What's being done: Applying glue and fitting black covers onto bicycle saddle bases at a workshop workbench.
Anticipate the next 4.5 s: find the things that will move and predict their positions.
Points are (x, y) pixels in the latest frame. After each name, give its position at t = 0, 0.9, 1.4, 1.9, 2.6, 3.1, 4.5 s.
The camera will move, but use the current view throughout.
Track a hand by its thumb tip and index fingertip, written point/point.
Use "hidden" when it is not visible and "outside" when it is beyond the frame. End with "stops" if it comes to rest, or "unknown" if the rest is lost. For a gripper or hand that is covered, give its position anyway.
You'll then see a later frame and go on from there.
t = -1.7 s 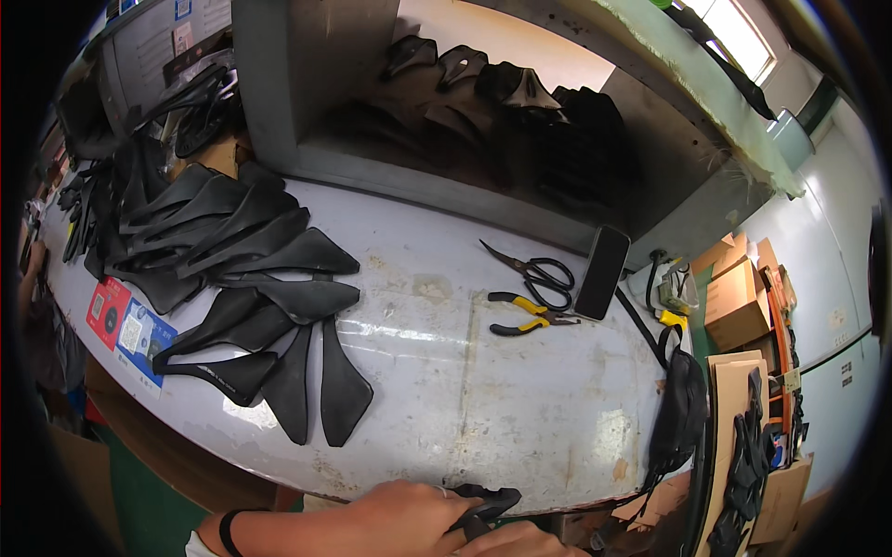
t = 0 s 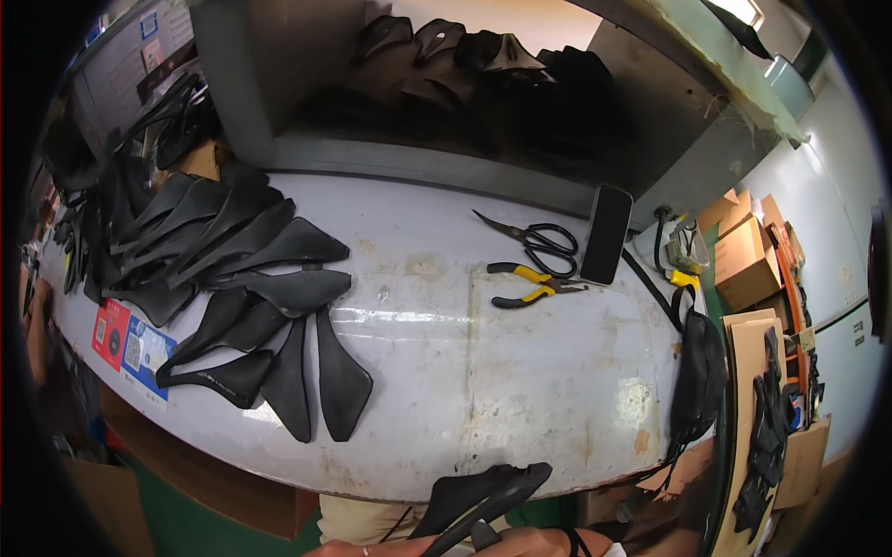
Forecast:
black covered bicycle saddle: (477, 501) (512, 458) (517, 469) (508, 496) (437, 507) (445, 513) (422, 518)
tapered brown pressing tool: (484, 536) outside (451, 554) (652, 534) (465, 524) (452, 520) hidden
left hand: outside/(430, 542) (468, 540)/(478, 482) (449, 548)/(484, 493) outside/(453, 522) (465, 497)/(470, 492) (473, 511)/(473, 500) (444, 521)/(457, 501)
right hand: outside outside outside outside/(605, 534) outside outside outside/(498, 553)

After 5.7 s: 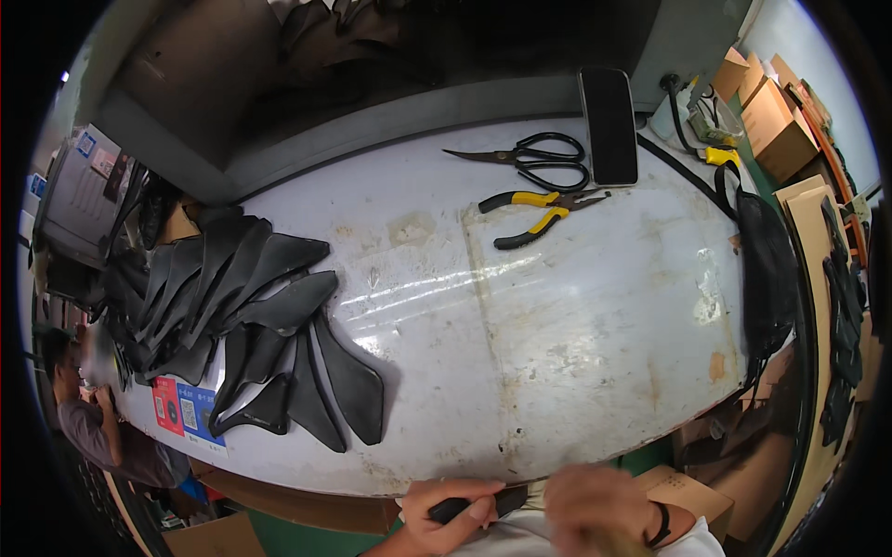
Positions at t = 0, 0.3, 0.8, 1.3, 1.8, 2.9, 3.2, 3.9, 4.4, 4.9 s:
black covered bicycle saddle: (471, 507) (484, 514) (464, 520) (422, 455) (384, 476) (838, 317) (838, 317) (838, 317) (838, 317) hidden
tapered brown pressing tool: (606, 538) (592, 351) stops
black forked saddle cover: (334, 386) (334, 386) (334, 386) (334, 386) (334, 386) hidden hidden hidden (329, 366) (328, 373)
left hand: (480, 519)/(503, 491) (429, 509)/(472, 493) (258, 556)/outside (473, 497)/(405, 424) (365, 509)/(386, 466) unknown
right hand: (546, 527)/(546, 514) (550, 470)/(558, 433) (494, 505)/(478, 496) (498, 510)/(501, 485) (463, 535)/(465, 510) (758, 379)/(768, 349) (573, 432)/(570, 388) (511, 434)/(507, 415) (599, 428)/(596, 428) (613, 332)/(614, 336)

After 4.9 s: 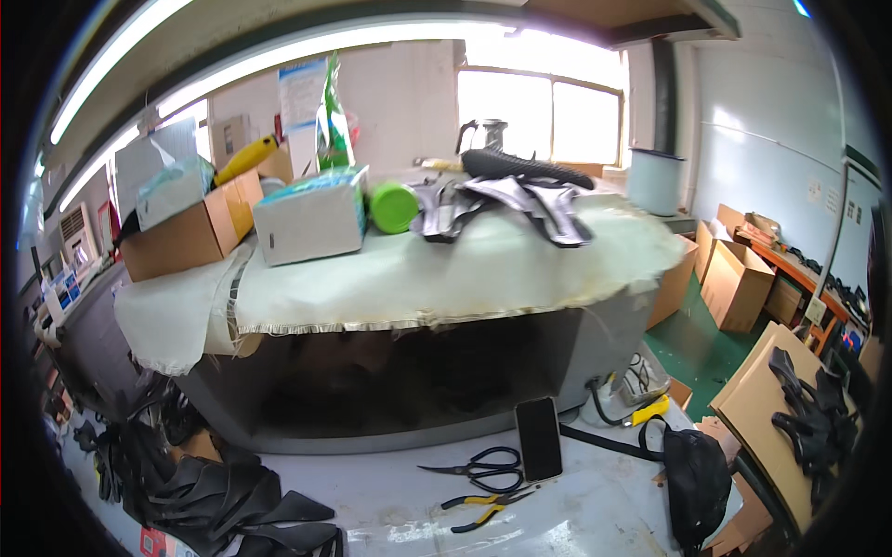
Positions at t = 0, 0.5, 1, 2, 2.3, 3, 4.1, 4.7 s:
black forked saddle cover: outside outside outside (499, 556) (502, 552) (484, 506) hidden hidden
left hand: outside outside outside (328, 541)/(307, 512) (407, 431)/(389, 408) (302, 443)/(305, 428) outside outside
right hand: (569, 555)/(572, 556) outside outside (552, 533)/(553, 526) (564, 524)/(555, 526) (586, 492)/(560, 497) (400, 363)/(403, 346) (395, 524)/(403, 505)

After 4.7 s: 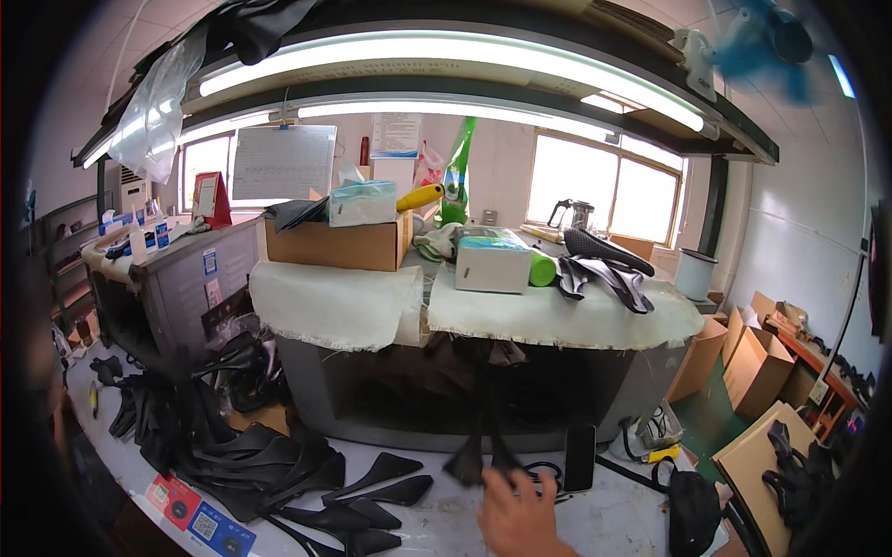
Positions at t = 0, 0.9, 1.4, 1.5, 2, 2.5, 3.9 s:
tapered brown pressing tool: outside outside outside (599, 555) stops
black forked saddle cover with logo: (484, 453) outside outside outside outside outside outside
left hand: outside outside outside outside outside/(557, 554) outside outside
right hand: (482, 506)/(493, 491) outside outside outside outside/(571, 550) outside outside

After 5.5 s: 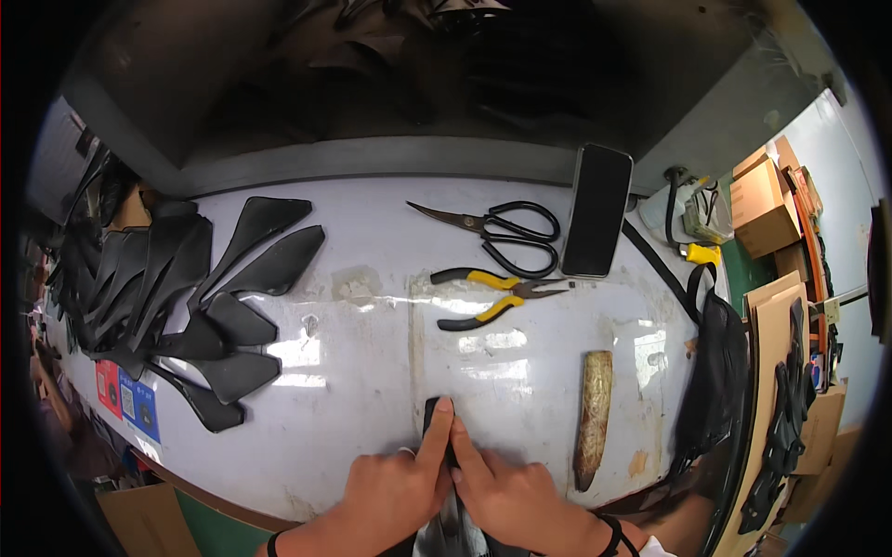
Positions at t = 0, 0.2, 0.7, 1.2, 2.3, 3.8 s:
black forked saddle cover with logo: (446, 487) (460, 496) (463, 505) (466, 497) (440, 486) (413, 527)
glossy black saddle base: (449, 522) (446, 530) (444, 538) (446, 530) (437, 484) (409, 532)
left hand: (438, 474)/(436, 414) (436, 466)/(429, 406) (442, 458)/(434, 398) (446, 462)/(434, 399) outside (385, 517)/(404, 508)
right hand: (460, 500)/(465, 465) (496, 556)/(479, 503) outside outside/(495, 524) outside/(480, 510) outside

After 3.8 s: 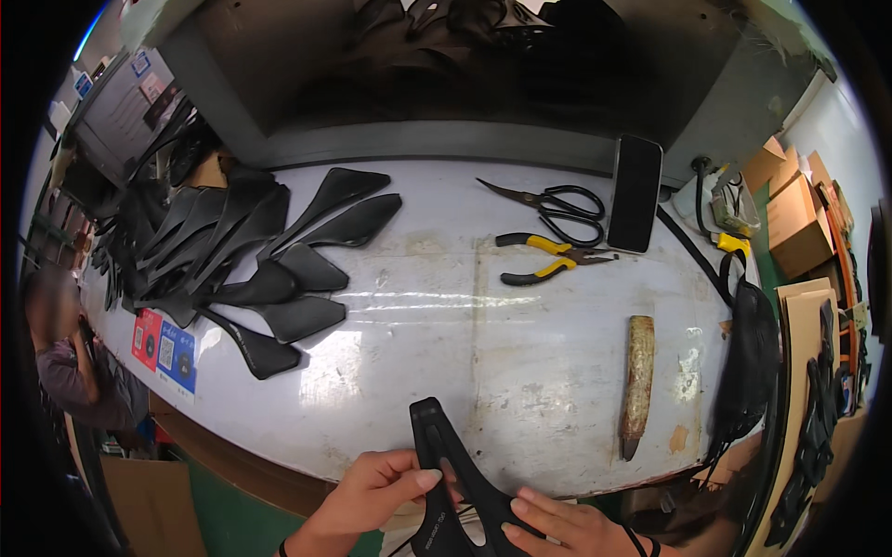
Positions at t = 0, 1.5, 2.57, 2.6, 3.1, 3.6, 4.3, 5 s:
tapered brown pressing tool: (637, 386) (637, 386) (637, 386) (637, 386) (637, 386) (629, 371) (634, 521) (541, 503)
black forked saddle cover with logo: (457, 485) (517, 519) (498, 517) (497, 517) (510, 531) (512, 519) (521, 518) (521, 522)
glossy black saddle base: (454, 485) (514, 532) (497, 526) (496, 525) (509, 535) (508, 525) (519, 524) (520, 526)
left hand: (429, 473)/(449, 469) (509, 555)/(517, 548) (494, 525)/(502, 472) (493, 526)/(501, 474) (502, 518)/(497, 505) (533, 500)/(538, 462) (548, 503)/(552, 489) (533, 502)/(545, 489)
right hand: outside/(517, 525) outside (533, 511)/(548, 440) (532, 509)/(549, 439) (526, 505)/(521, 503) (608, 395)/(652, 353) (594, 525)/(590, 503) outside

